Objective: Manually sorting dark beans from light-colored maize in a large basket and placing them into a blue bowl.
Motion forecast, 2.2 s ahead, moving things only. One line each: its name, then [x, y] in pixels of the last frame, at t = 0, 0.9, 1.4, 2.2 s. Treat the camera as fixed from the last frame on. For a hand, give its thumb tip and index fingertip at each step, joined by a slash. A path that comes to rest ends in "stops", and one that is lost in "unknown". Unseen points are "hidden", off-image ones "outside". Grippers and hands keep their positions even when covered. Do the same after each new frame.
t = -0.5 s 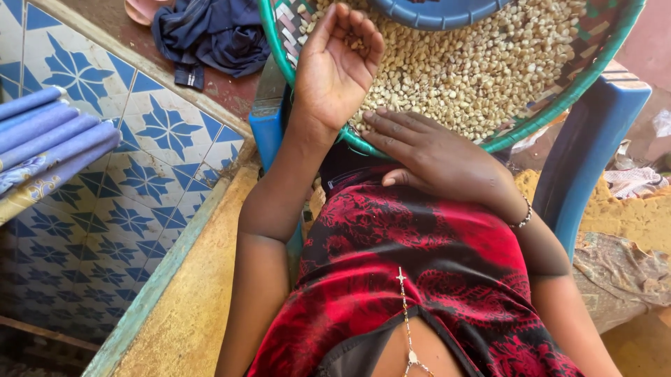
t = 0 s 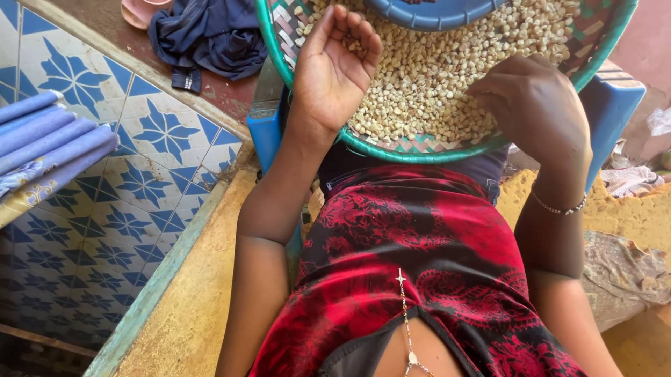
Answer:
right hand: [479, 96]/[471, 92] [514, 76]/[504, 72] [489, 75]/[469, 71] [438, 103]/[445, 101]

